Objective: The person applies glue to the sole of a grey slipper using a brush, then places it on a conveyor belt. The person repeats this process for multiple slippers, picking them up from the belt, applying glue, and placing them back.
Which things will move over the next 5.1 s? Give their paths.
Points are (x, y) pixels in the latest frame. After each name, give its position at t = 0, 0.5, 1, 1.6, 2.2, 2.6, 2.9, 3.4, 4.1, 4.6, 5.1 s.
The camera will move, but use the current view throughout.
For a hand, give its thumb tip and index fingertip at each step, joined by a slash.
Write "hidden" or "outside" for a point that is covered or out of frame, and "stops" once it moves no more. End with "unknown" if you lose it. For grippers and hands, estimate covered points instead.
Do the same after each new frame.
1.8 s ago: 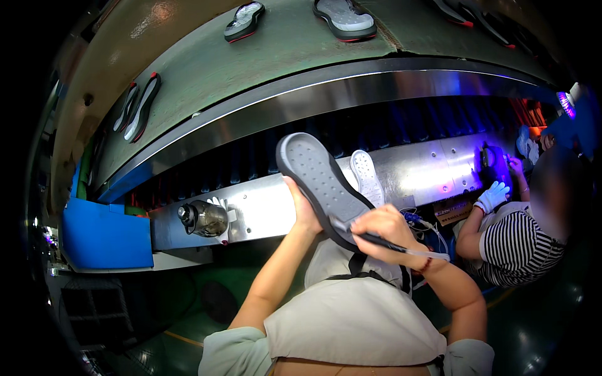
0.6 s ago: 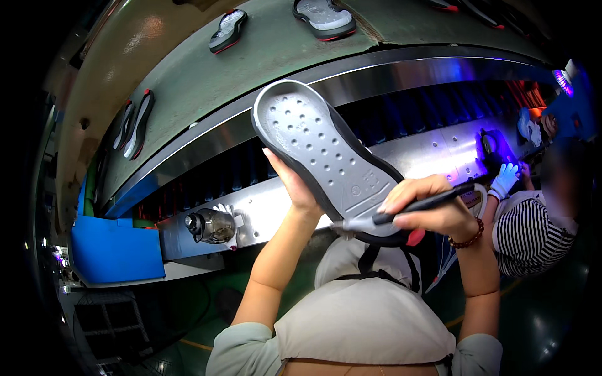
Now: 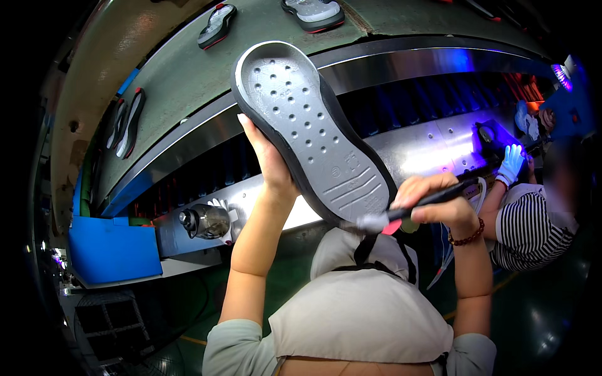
black-handled glue brush: (409, 209) (404, 196) (383, 204) (379, 217) (379, 241) (409, 248) (413, 237) (400, 212) (374, 202) (391, 177) (389, 217)
grey and black slipper sole with red tip: (312, 136) (328, 118) (335, 121) (342, 126) (374, 195) (366, 220) (355, 216) (343, 176) (360, 190) (359, 194) (331, 167)
left hand: (239, 119)/(289, 93) (246, 117)/(314, 95) (271, 166)/(308, 139) (285, 147)/(312, 134) (329, 172)/(354, 173) (342, 195)/(360, 201) (317, 197)/(341, 194) (294, 163)/(348, 164) (320, 168)/(373, 173) (312, 168)/(373, 166) (275, 169)/(328, 142)
right hand: (407, 216)/(401, 203) (414, 197)/(409, 186) (386, 217)/(382, 203) (380, 227)/(376, 218) (384, 250)/(376, 242) (403, 255)/(395, 248) (413, 241)/(404, 233) (404, 221)/(401, 204) (365, 194)/(365, 186) (379, 184)/(378, 174) (385, 219)/(381, 206)

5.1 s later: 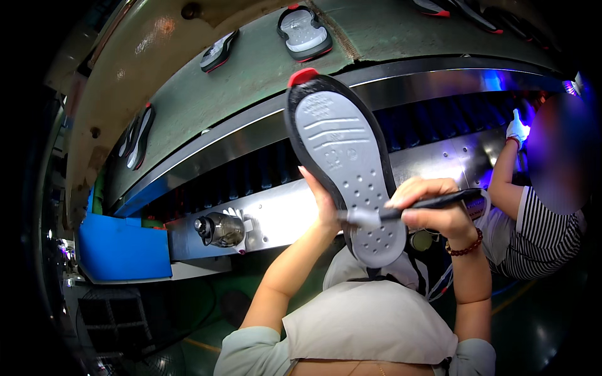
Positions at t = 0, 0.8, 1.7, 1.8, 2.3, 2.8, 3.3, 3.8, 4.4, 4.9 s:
black-handled glue brush: (404, 210) (415, 231) (402, 227) (407, 225) (421, 241) (433, 218) (444, 228) (411, 203) (456, 223) (422, 240)
grey and black slipper sole with red tip: (348, 169) (313, 156) (363, 127) (376, 140) (390, 204) (373, 216) (361, 222) (370, 206) (348, 162) (346, 24)
left hand: (295, 169)/(345, 147) (258, 161)/(322, 115) (314, 172)/(347, 155) (327, 166)/(359, 160) (365, 192)/(379, 200) (345, 200)/(358, 205) (319, 209)/(332, 213) (333, 201)/(353, 205) (290, 163)/(329, 168) (359, 38)/(312, 31)
right hand: (401, 213)/(397, 199) (411, 244)/(407, 233) (397, 241)/(390, 228) (405, 235)/(398, 223) (419, 252)/(409, 247) (430, 236)/(420, 230) (439, 235)/(431, 228) (407, 207)/(401, 200) (455, 226)/(453, 220) (424, 238)/(423, 233)

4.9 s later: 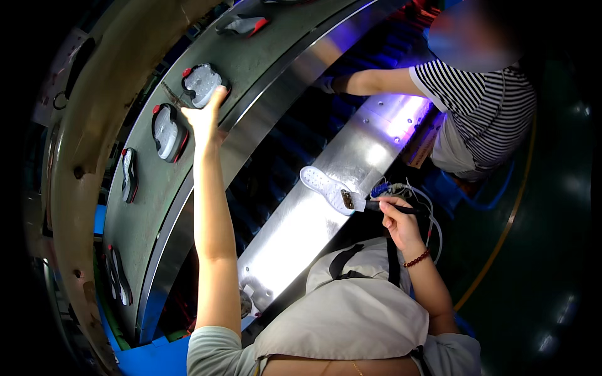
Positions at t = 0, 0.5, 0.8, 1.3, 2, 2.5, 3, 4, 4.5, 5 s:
black-handled glue brush: (382, 206) (369, 189) (378, 185) (390, 179) (392, 181) (379, 188) (368, 211) (361, 223) (327, 225) (298, 242)
grey and black slipper sole with red tip: (202, 86) (206, 81) (232, 58) hidden hidden (242, 10) stops
grey and black slipper sole with red tip: (243, 25) (243, 25) (243, 25) (243, 25) (243, 25) (307, 12) (220, 167) (259, 299) (316, 245) (312, 245)
left hand: (217, 90)/(187, 107) (228, 87)/(175, 97) (244, 46)/(189, 56) (262, 18)/(220, 21) (248, 8)/(226, 7) (296, 47)/(291, 44) (191, 233)/(195, 218) (233, 323)/(239, 282) (266, 265)/(291, 221) (261, 261)/(281, 221)
right hand: (382, 204)/(379, 200) (369, 188)/(366, 185) (379, 184)/(375, 182) (392, 176)/(390, 175) (394, 179)/(390, 178) (379, 187)/(376, 185) (367, 210)/(365, 205) (360, 224)/(354, 217) (325, 228)/(316, 220) (295, 251)/(288, 245)

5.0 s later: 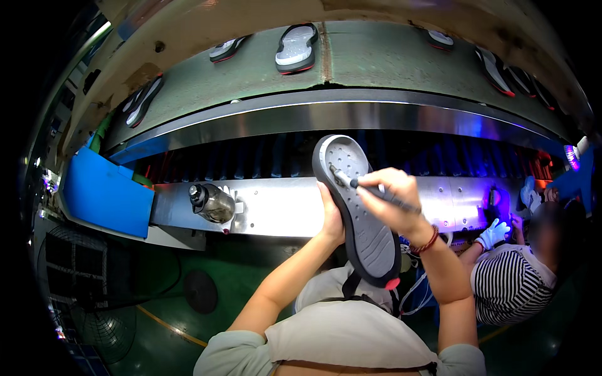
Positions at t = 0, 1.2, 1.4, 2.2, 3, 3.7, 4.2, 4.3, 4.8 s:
black-handled glue brush: (373, 190) (384, 225) (394, 224) (385, 228) (366, 237) (382, 238) (405, 255) (403, 238) (388, 234)
grey and black slipper sole with red tip: (357, 211) (316, 182) (314, 177) (333, 142) (350, 143) (377, 205) (359, 224) (361, 222) (340, 220)
left hand: (313, 184)/(353, 175) (259, 161)/(321, 138) (252, 157)/(303, 133) (263, 188)/(332, 154) (288, 179)/(317, 164) (337, 186)/(359, 196) (319, 205)/(339, 210) (311, 206)/(332, 209) (303, 188)/(351, 196)
right hand: (363, 194)/(364, 186) (377, 239)/(374, 227) (386, 243)/(383, 230) (390, 233)/(387, 223) (364, 246)/(362, 236) (380, 252)/(373, 242) (397, 261)/(389, 253) (399, 254)/(392, 244) (382, 240)/(381, 228)

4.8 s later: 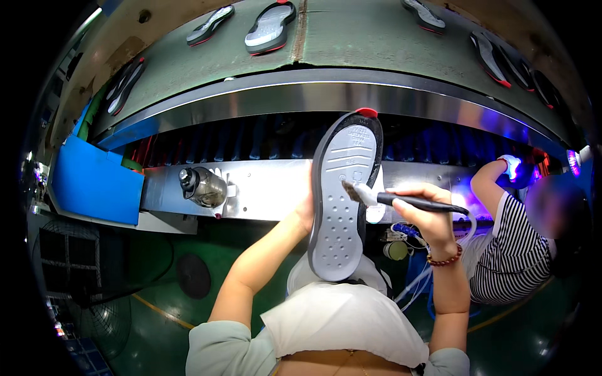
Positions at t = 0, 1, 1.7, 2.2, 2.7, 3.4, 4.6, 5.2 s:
black-handled glue brush: (403, 200) (400, 200) (415, 222) (406, 227) (403, 205) (420, 212) (436, 192) (422, 195)
grey and black slipper sole with red tip: (342, 196) (359, 189) (328, 142) (325, 130) (359, 119) (391, 189) (351, 199) (349, 194)
left hand: (308, 157)/(358, 166) (328, 151)/(379, 155) (286, 123)/(354, 108) (277, 114)/(346, 97) (310, 141)/(348, 129) (358, 168)/(372, 176) (309, 166)/(320, 176) (314, 172)/(332, 180)
right hand: (397, 206)/(395, 194) (388, 202)/(386, 191) (402, 226)/(401, 212) (399, 237)/(398, 223) (401, 220)/(402, 202) (413, 228)/(406, 218) (430, 205)/(426, 196) (415, 204)/(408, 193)

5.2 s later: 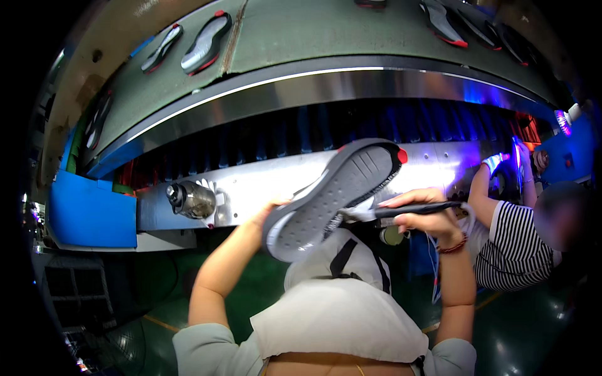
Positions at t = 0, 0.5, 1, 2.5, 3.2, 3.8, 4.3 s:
black-handled glue brush: (400, 211) (376, 225) (419, 222) (424, 198) (427, 203) (415, 208) (403, 200)
grey and black slipper sole with red tip: (331, 199) (337, 192) (333, 26) stops
grey and black slipper sole with red tip: (443, 24) (443, 24) (443, 24) (441, 35) (430, 37) (417, 35) (386, 101)
left hand: (286, 191)/(308, 195) (312, 183)/(333, 188) (281, 18)/(283, 25) (442, 44)/(409, 21) (404, 44)/(404, 47) (394, 51)/(396, 55) (338, 142)/(354, 123)
right hand: (392, 222)/(384, 210) (361, 213)/(363, 203) (425, 223)/(423, 217) (428, 196)/(426, 193) (433, 202)/(430, 199) (420, 207)/(420, 204) (395, 195)/(395, 189)

